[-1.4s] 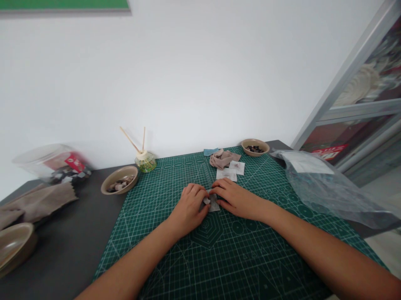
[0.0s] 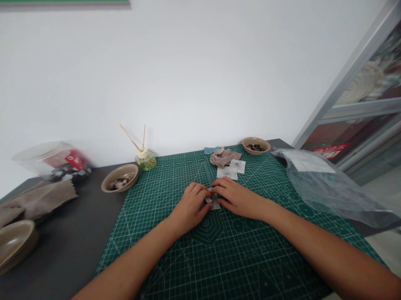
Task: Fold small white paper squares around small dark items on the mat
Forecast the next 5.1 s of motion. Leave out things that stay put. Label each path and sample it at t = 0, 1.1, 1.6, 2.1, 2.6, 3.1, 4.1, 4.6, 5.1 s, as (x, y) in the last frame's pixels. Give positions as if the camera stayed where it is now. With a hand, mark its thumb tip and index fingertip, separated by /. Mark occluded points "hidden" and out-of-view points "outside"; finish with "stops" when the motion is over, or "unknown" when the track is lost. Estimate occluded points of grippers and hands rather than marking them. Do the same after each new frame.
small grey-white paper square: (214, 202) (211, 209) stops
left hand: (209, 204)/(213, 200) (212, 205)/(216, 200) (209, 203)/(212, 196) (209, 202)/(211, 197) (201, 198)/(211, 199) stops
right hand: (218, 199)/(210, 196) (217, 199)/(214, 198) (217, 202)/(213, 199) (216, 202)/(212, 199) (216, 202)/(213, 200) stops

